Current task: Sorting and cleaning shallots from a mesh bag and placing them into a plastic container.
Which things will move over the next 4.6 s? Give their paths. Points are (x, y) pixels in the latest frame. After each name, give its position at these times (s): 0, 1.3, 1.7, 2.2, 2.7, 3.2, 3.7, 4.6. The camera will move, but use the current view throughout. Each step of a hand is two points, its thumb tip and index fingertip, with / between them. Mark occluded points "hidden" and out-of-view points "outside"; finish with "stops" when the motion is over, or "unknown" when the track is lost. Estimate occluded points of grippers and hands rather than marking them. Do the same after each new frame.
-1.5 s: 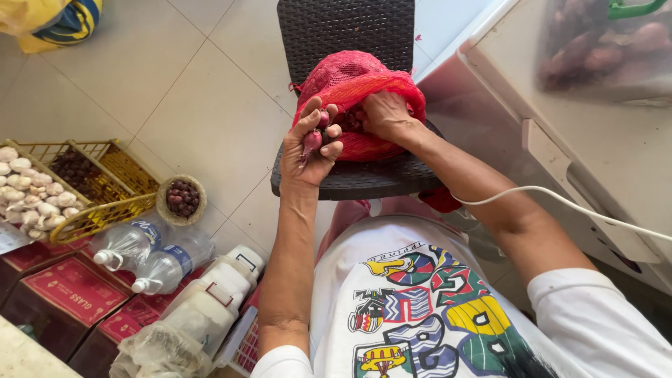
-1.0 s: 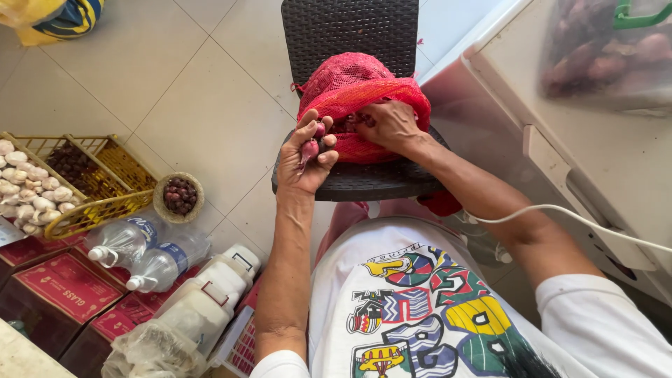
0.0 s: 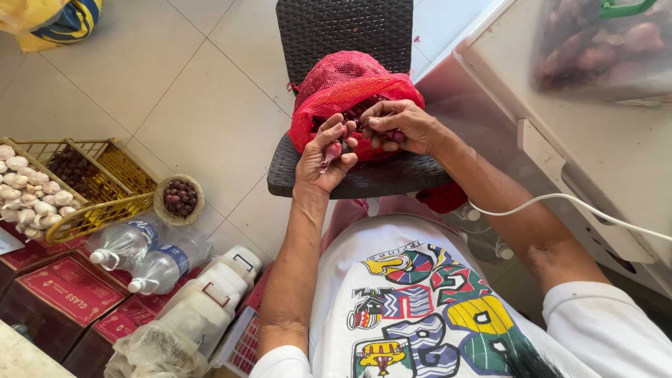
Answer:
handful of shallots: (335, 148) (350, 154) (354, 153) (352, 136) hidden hidden hidden hidden
handful of shallots: (390, 133) (391, 125) (398, 127) (401, 119) (403, 120) (404, 121) (403, 134) (518, 99)
left hand: (336, 128)/(337, 117) (363, 135)/(361, 122) (369, 132)/(367, 121) (368, 106)/(368, 95) unknown
right hand: (374, 115)/(366, 119) (376, 130)/(374, 127) (380, 130)/(375, 130) (387, 124)/(386, 121) (398, 117)/(400, 112) (386, 125)/(388, 125) (389, 130)/(385, 118) (478, 113)/(503, 98)

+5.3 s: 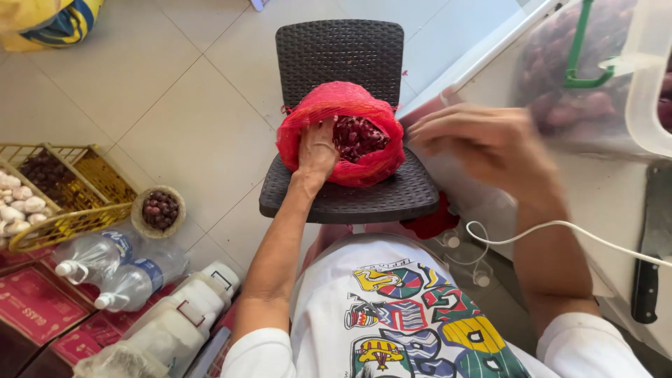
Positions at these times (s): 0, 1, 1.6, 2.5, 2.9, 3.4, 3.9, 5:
left hand: (333, 144)/(334, 111) (332, 145)/(331, 126) (331, 147)/(334, 134) (316, 152)/(314, 138) (318, 153)/(316, 139) (334, 158)/(331, 138) (336, 145)/(332, 139) (338, 147)/(343, 149)
right hand: (449, 134)/(421, 135) (366, 147)/(364, 135) (363, 128)/(355, 117) (341, 135)/(335, 124) (338, 148)/(335, 135) (347, 149)/(345, 133) (346, 139)/(350, 143) (356, 144)/(350, 149)

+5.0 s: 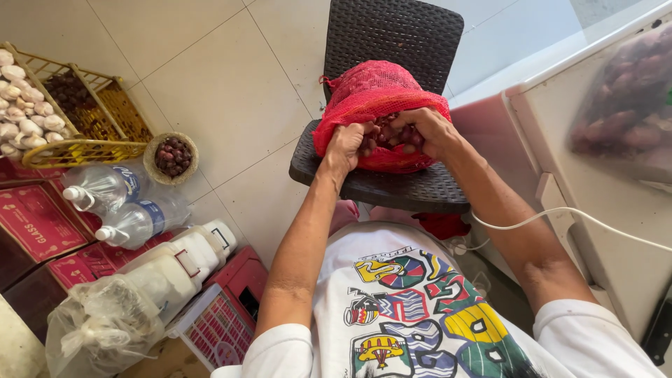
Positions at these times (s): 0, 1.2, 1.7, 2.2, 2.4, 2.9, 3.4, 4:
handful of shallots: (406, 136) (376, 131) (379, 120) (404, 121) (424, 122) outside hidden hidden
left hand: (374, 123)/(379, 126) (357, 107)/(375, 107) (369, 121)/(377, 112) (349, 104)/(347, 97) (365, 117)/(355, 107) (396, 142)/(390, 127) (373, 118)/(375, 108) (328, 116)/(338, 89)
right hand: (397, 122)/(389, 127) (377, 121)/(371, 111) (368, 142)/(362, 109) (403, 128)/(392, 103) (415, 126)/(407, 105) outside outside (424, 115)/(397, 92)

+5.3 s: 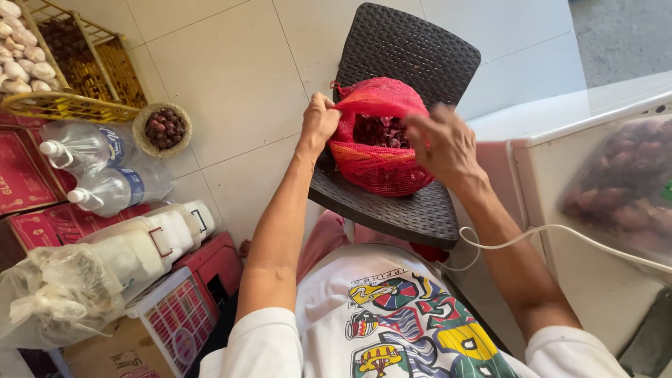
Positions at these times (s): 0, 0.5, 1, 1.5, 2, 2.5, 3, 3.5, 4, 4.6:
red mesh bag of shallots: (380, 135) (392, 135) (393, 136) (384, 132) (388, 128) (399, 124) stops
left hand: (335, 110)/(333, 102) (363, 134)/(361, 127) (336, 110)/(343, 101) (345, 140)/(335, 114) (343, 125)/(345, 101) (390, 132)/(394, 114) (390, 134)/(397, 123) (383, 128)/(386, 96) (389, 121)/(394, 97) (410, 137)/(410, 106)
right hand: (410, 128)/(407, 118) (417, 161)/(422, 143) (439, 165)/(442, 154) (406, 159)/(403, 145) (367, 140)/(358, 113) (398, 167)/(401, 111) (406, 152)/(412, 116) (404, 155)/(412, 110) (403, 143)/(411, 103) (410, 125)/(403, 120)

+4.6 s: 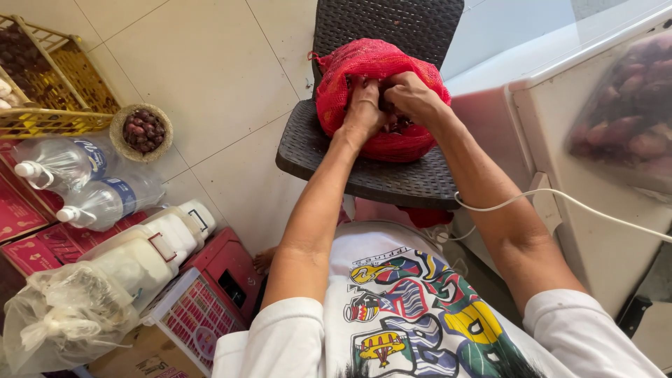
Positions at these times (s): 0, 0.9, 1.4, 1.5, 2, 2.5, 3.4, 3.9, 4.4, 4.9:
clump of shallot skins and scraps: hidden (361, 91) (356, 93) (352, 95) (349, 96) (361, 85) (385, 112) (372, 110) (328, 123) (328, 126)
left hand: (390, 110)/(385, 78) (371, 92)/(368, 82) (370, 94)/(370, 87) (365, 95)/(366, 88) (362, 97)/(364, 89) (369, 95)/(368, 89) (394, 78)/(392, 99) (382, 73)/(382, 94) (329, 82)/(337, 104) (327, 85)/(334, 107)
right hand: (388, 97)/(380, 93) (400, 98)/(388, 75) (383, 106)/(378, 91) (390, 101)/(385, 90) (395, 111)/(394, 86) (381, 99)/(378, 83) outside outside (377, 122)/(381, 78) (351, 123)/(345, 103)

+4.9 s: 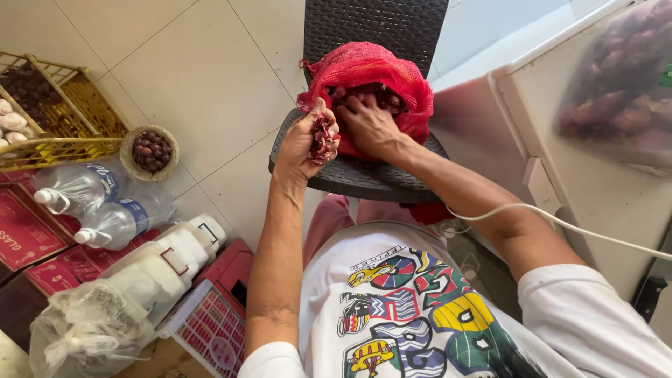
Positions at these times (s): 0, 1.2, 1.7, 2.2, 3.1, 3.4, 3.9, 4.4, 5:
clump of shallot skins and scraps: (321, 139) (359, 113) (363, 113) (364, 119) (331, 133) stops
left hand: (316, 99)/(325, 120) (355, 82)/(366, 96) (362, 90)/(370, 93) (356, 85)/(361, 106) (327, 97)/(330, 121) (330, 94)/(338, 117) (328, 93)/(330, 125) (330, 93)/(330, 123) (333, 93)/(334, 121)
right hand: (347, 131)/(339, 112) (377, 117)/(370, 106) (374, 122)/(361, 111) (403, 98)/(385, 96) (353, 125)/(347, 94) (355, 120)/(363, 105) (383, 117)/(366, 110) (380, 102)/(370, 90) (398, 101)/(384, 94)

